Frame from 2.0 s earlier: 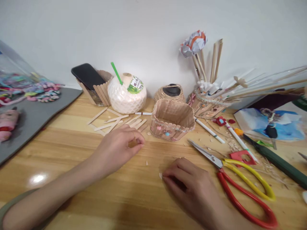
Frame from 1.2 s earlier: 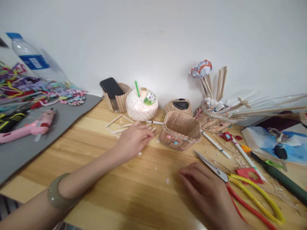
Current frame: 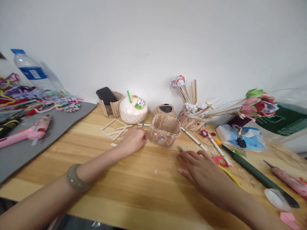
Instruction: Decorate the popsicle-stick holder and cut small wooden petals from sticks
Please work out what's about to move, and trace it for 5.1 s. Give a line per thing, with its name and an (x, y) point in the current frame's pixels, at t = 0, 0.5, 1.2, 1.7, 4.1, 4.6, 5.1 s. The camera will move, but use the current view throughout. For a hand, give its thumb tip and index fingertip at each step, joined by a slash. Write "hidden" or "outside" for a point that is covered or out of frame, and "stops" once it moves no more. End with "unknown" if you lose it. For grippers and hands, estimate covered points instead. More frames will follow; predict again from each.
red and yellow scissors: (218, 169) (218, 169) (218, 169) (218, 169) hidden (209, 178) (248, 186)
small wooden petal: hidden hidden (144, 164) (153, 175) hidden hidden hidden
left hand: (144, 140)/(146, 141) (144, 140)/(146, 141) (142, 162)/(144, 166) (147, 177)/(151, 182) unknown
right hand: (175, 168)/(173, 160) (169, 177)/(159, 168) (175, 175)/(169, 176) (163, 183)/(158, 180) (198, 151)/(192, 147) (214, 199)/(221, 181) (252, 187)/(257, 186)

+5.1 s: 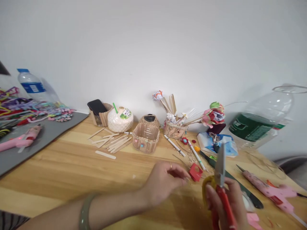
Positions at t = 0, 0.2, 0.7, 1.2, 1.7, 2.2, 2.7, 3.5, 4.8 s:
red and yellow scissors: (218, 188) (207, 187) (199, 171) (196, 169) (191, 177) (193, 181) (190, 182) (189, 181) (191, 187)
small wooden petal: hidden hidden hidden hidden hidden (174, 155) (174, 145) (175, 148) (177, 152)
left hand: (189, 182)/(191, 181) (180, 170)/(182, 170) outside outside outside (174, 154)/(171, 152) (178, 147)/(173, 144) (177, 148)/(174, 149) (178, 151)/(177, 153)
right hand: (207, 183)/(215, 183) (191, 180)/(199, 169) (185, 168)/(193, 161) (184, 171)/(192, 162) (179, 177)/(192, 175) (182, 178)/(182, 183) (182, 187)/(178, 183) (178, 184)/(181, 188) (177, 187)/(190, 194)

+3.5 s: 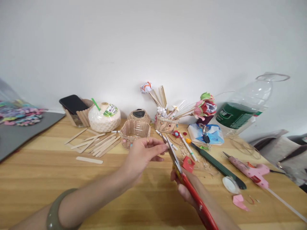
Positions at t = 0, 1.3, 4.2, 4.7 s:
red and yellow scissors: (183, 177) (185, 181) (199, 188) (186, 183)
small wooden petal: (167, 146) (170, 150) (166, 165) (168, 156)
left hand: (170, 146)/(167, 147) (171, 150)/(170, 151) (168, 165)/(165, 168) (168, 153)/(165, 155)
right hand: (172, 186)/(176, 187) (172, 186)/(184, 191) (196, 177)/(197, 207) (183, 183)/(183, 203)

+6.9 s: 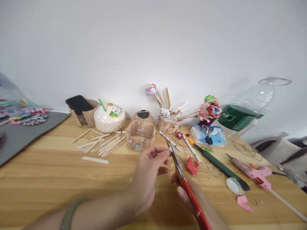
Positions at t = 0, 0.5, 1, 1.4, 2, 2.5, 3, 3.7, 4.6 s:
red and yellow scissors: (183, 181) (182, 181) (182, 180) (185, 181) (188, 182) (187, 182) (186, 182) (191, 182) (205, 193)
small wooden petal: (170, 150) (170, 150) (169, 150) (172, 151) (174, 151) (173, 151) (173, 151) (173, 150) (161, 172)
left hand: (172, 151)/(169, 153) (172, 150)/(168, 153) (172, 150)/(169, 153) (174, 149)/(173, 152) (174, 150)/(175, 153) (174, 150)/(174, 153) (173, 151)/(172, 152) (174, 150)/(172, 152) (155, 170)/(158, 175)

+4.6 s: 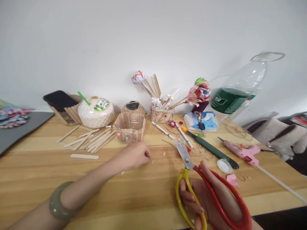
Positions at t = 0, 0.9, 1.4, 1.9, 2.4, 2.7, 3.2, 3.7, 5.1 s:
red and yellow scissors: (194, 176) (194, 182) (204, 177) (204, 178) (197, 156) (189, 154) (190, 152) (192, 153) (180, 167)
small wooden petal: (164, 153) (165, 153) (165, 153) (168, 149) (172, 154) (167, 156) (167, 156) (168, 149) (163, 134)
left hand: (147, 160)/(151, 164) (171, 155)/(176, 146) (164, 152)/(167, 154) (168, 151)/(169, 150) (173, 155)/(171, 156) (169, 156)/(165, 156) (169, 157)/(166, 157) (168, 150)/(167, 151) (165, 133)/(161, 134)
right hand: (195, 161)/(182, 190) (200, 167)/(190, 212) (207, 166)/(201, 200) (209, 174)/(198, 200) (171, 162)/(173, 158) (163, 156)/(169, 154) (163, 154)/(170, 147) (169, 155)/(170, 153) (166, 168)/(178, 178)

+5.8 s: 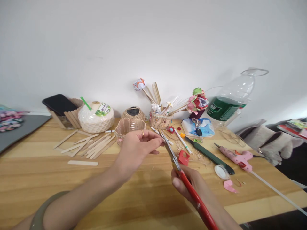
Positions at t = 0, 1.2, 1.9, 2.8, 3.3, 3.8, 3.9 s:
red and yellow scissors: (181, 174) (182, 173) (183, 173) (183, 174) (182, 174) (189, 171) (189, 173)
right hand: (170, 175)/(179, 184) (173, 174)/(178, 183) (173, 176)/(182, 185) (167, 175)/(185, 186) (166, 174)/(185, 187) (182, 172)/(184, 187) (182, 176)/(184, 190)

